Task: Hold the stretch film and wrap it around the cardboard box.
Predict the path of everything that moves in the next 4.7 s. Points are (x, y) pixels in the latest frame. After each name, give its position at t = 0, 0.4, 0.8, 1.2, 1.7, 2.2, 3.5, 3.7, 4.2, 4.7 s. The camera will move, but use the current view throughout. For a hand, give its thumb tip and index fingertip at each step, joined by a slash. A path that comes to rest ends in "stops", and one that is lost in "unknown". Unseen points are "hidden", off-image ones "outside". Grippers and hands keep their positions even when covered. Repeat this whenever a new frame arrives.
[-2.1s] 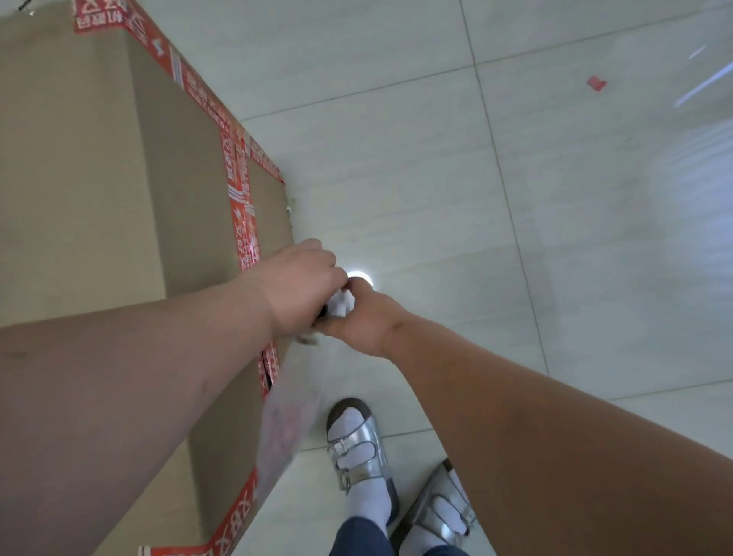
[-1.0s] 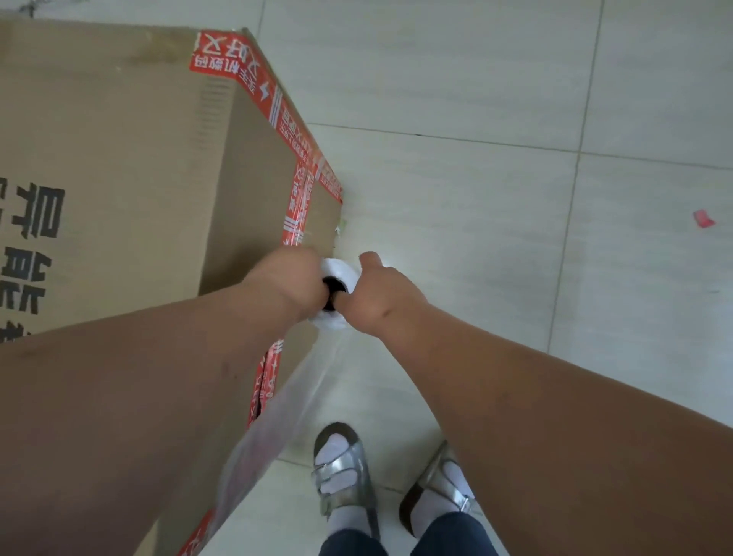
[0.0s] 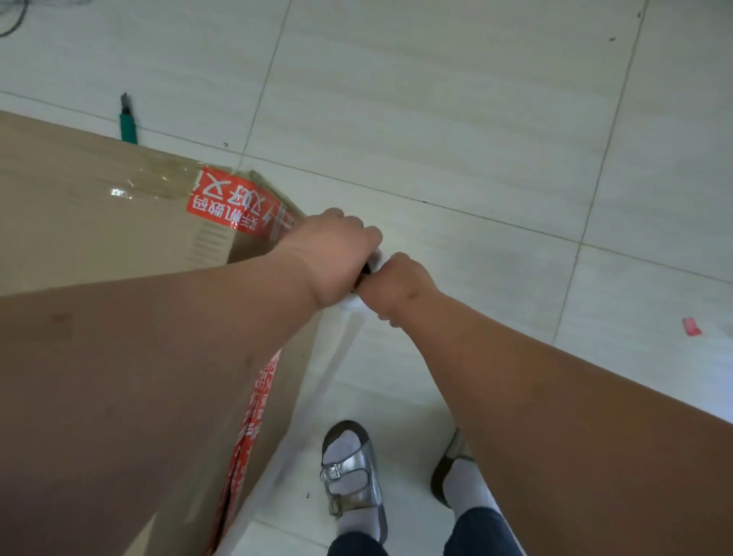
roll of clear stretch film: (365, 275) (359, 256) (369, 198) (346, 147) (339, 127) (317, 119) (189, 55) (170, 64) (82, 43) (70, 84)
left hand: (358, 267)/(365, 249) (352, 268)/(345, 249) (366, 185)/(347, 172) (338, 133)/(333, 131) (314, 115)/(315, 122) (315, 121)/(293, 128) (160, 41)/(161, 51) (159, 64)/(158, 86) (64, 61)/(54, 49) (49, 82)/(46, 100)
right hand: (357, 277)/(378, 279) (356, 258)/(366, 244) (364, 199)/(383, 193) (341, 142)/(347, 133) (336, 134)/(336, 122) (323, 128)/(328, 109) (187, 51)/(197, 50) (164, 48)/(180, 48) (71, 41)/(92, 52) (57, 70)/(78, 78)

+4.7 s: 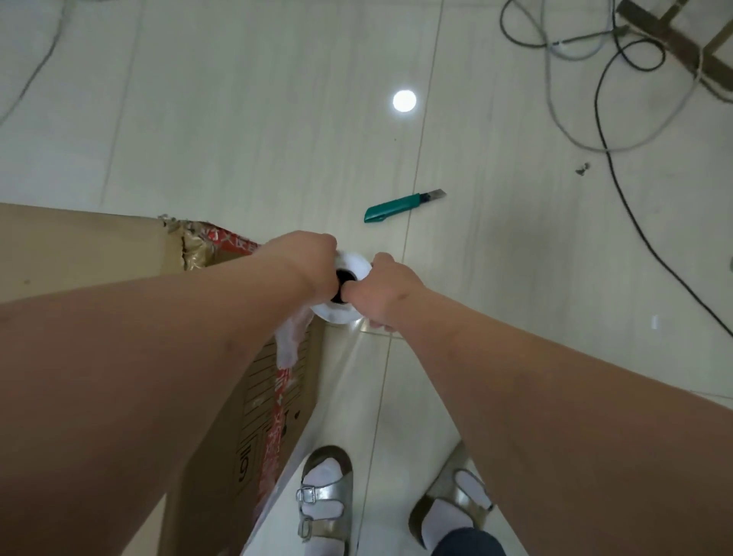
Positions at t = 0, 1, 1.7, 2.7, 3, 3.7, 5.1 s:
roll of clear stretch film: (342, 287) (297, 246) (285, 216) (255, 146) (214, 168) (202, 195) (164, 163)
left hand: (333, 275)/(324, 260) (294, 204)/(296, 201) (277, 194)/(271, 199) (266, 227)/(255, 244) (263, 230)/(262, 239) (187, 180)/(187, 175) (161, 156)/(157, 181)
right hand: (346, 285)/(366, 272) (292, 224)/(323, 223) (280, 201)/(312, 190) (258, 150)/(284, 144) (218, 161)/(245, 155) (201, 190)/(235, 184) (160, 151)/(172, 142)

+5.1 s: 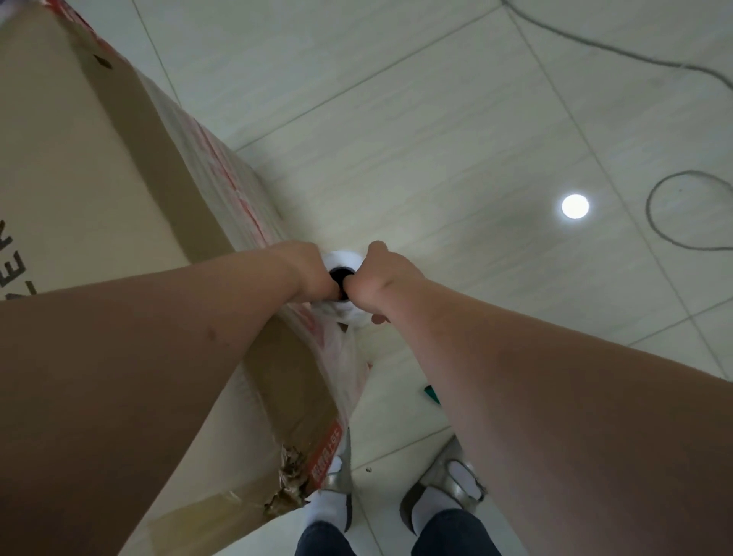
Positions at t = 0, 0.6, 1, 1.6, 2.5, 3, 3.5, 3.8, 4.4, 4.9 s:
roll of clear stretch film: (342, 284) (338, 233) (329, 224) (312, 189) (291, 146) (287, 80) (253, 60) (262, 68) (194, 19) (119, 13)
left hand: (344, 291)/(322, 285) (326, 221)/(320, 223) (312, 219)/(300, 224) (306, 180)/(287, 184) (284, 162)/(285, 182) (261, 56)/(252, 58) (226, 52)/(225, 55) (245, 64)/(244, 88) (183, 17)/(168, 24) (96, 3)/outside
right hand: (349, 279)/(367, 259) (335, 234)/(346, 222) (336, 222)/(357, 196) (315, 175)/(328, 166) (297, 148)/(313, 139) (281, 83)/(312, 89) (251, 58)/(262, 53) (260, 53)/(274, 45) (190, 12)/(210, 14) (110, 10)/(136, 21)

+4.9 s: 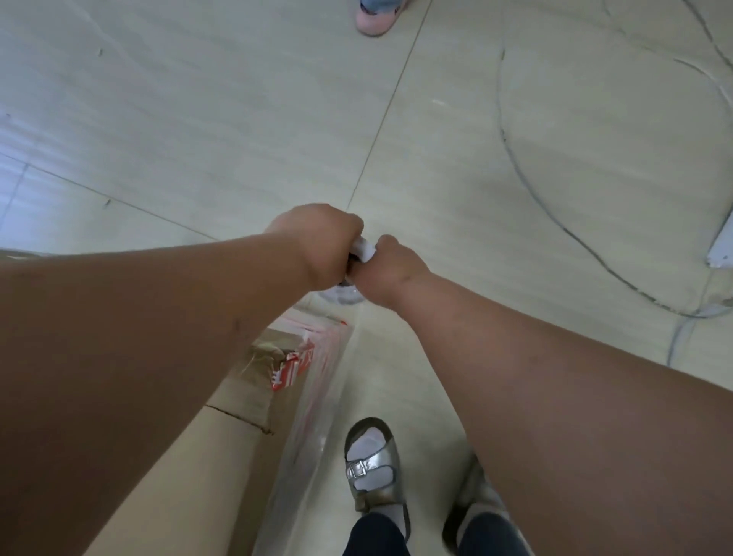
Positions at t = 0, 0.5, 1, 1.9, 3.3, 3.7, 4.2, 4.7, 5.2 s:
roll of clear stretch film: (353, 266) (309, 236) (282, 233) (259, 195) (143, 152) (75, 140) (45, 173) outside outside
left hand: (342, 254)/(344, 246) (285, 231)/(284, 230) (274, 240)/(253, 236) (240, 186)/(268, 196) (129, 145)/(143, 172) (52, 143)/(47, 153) (41, 177)/(39, 199) outside outside
right hand: (347, 262)/(364, 258) (302, 236)/(327, 220) (286, 227)/(300, 215) (260, 177)/(244, 166) (148, 143)/(162, 132) (77, 133)/(88, 130) (30, 155)/(50, 151) outside outside

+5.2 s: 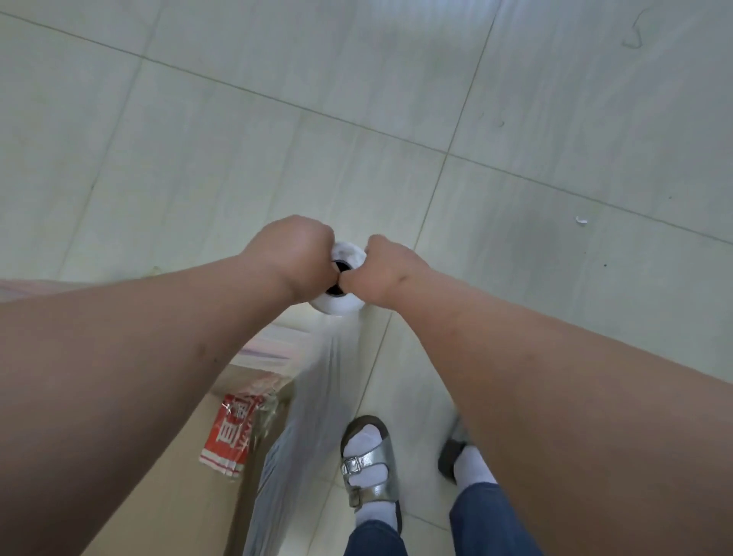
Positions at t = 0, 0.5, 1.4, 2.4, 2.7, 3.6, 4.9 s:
roll of clear stretch film: (340, 279) (322, 272) (221, 179) (127, 165) (101, 169) (6, 181) outside
left hand: (324, 259)/(315, 264) (330, 289)/(296, 281) (203, 180)/(182, 196) (107, 166)/(96, 183) (86, 181)/(82, 189) outside/(6, 198) outside
right hand: (342, 274)/(363, 260) (337, 281)/(348, 259) (229, 183)/(251, 183) (122, 156)/(140, 147) (95, 159)/(92, 153) (2, 171)/(19, 169) outside

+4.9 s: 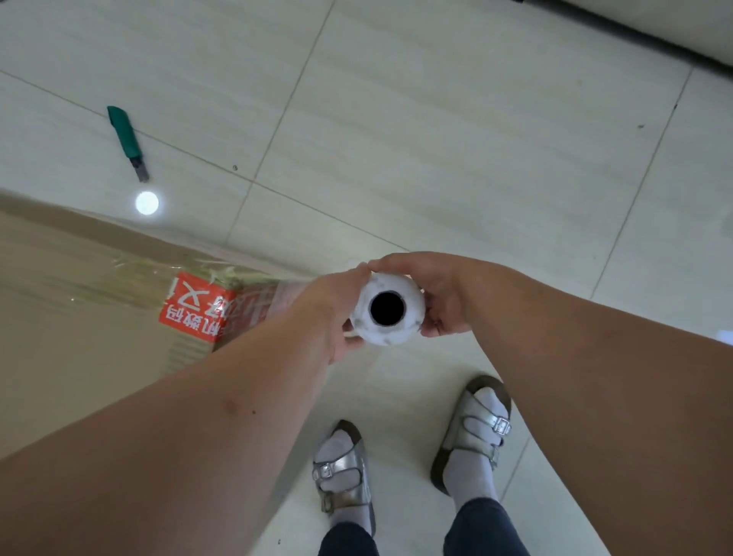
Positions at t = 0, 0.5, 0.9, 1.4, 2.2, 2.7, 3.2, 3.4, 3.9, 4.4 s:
roll of clear stretch film: (387, 308) (395, 294) (412, 248) (391, 203) (337, 128) (312, 115) (200, 71) (165, 63) (111, 53) (60, 89)
left hand: (374, 273)/(381, 292) (388, 304)/(391, 314) (378, 233)/(386, 240) (361, 177)/(370, 203) (308, 92)/(320, 119) (272, 102)/(298, 124) (171, 13)/(195, 59) (122, 9)/(147, 46) (78, 26)/(99, 44) outside/(60, 98)
right hand: (370, 272)/(382, 299) (393, 277)/(408, 299) (391, 218)/(400, 248) (374, 169)/(375, 203) (328, 89)/(342, 125) (277, 80)/(306, 115) (203, 39)/(225, 79) (176, 36)/(193, 64) (104, 25)/(113, 36) outside/(59, 74)

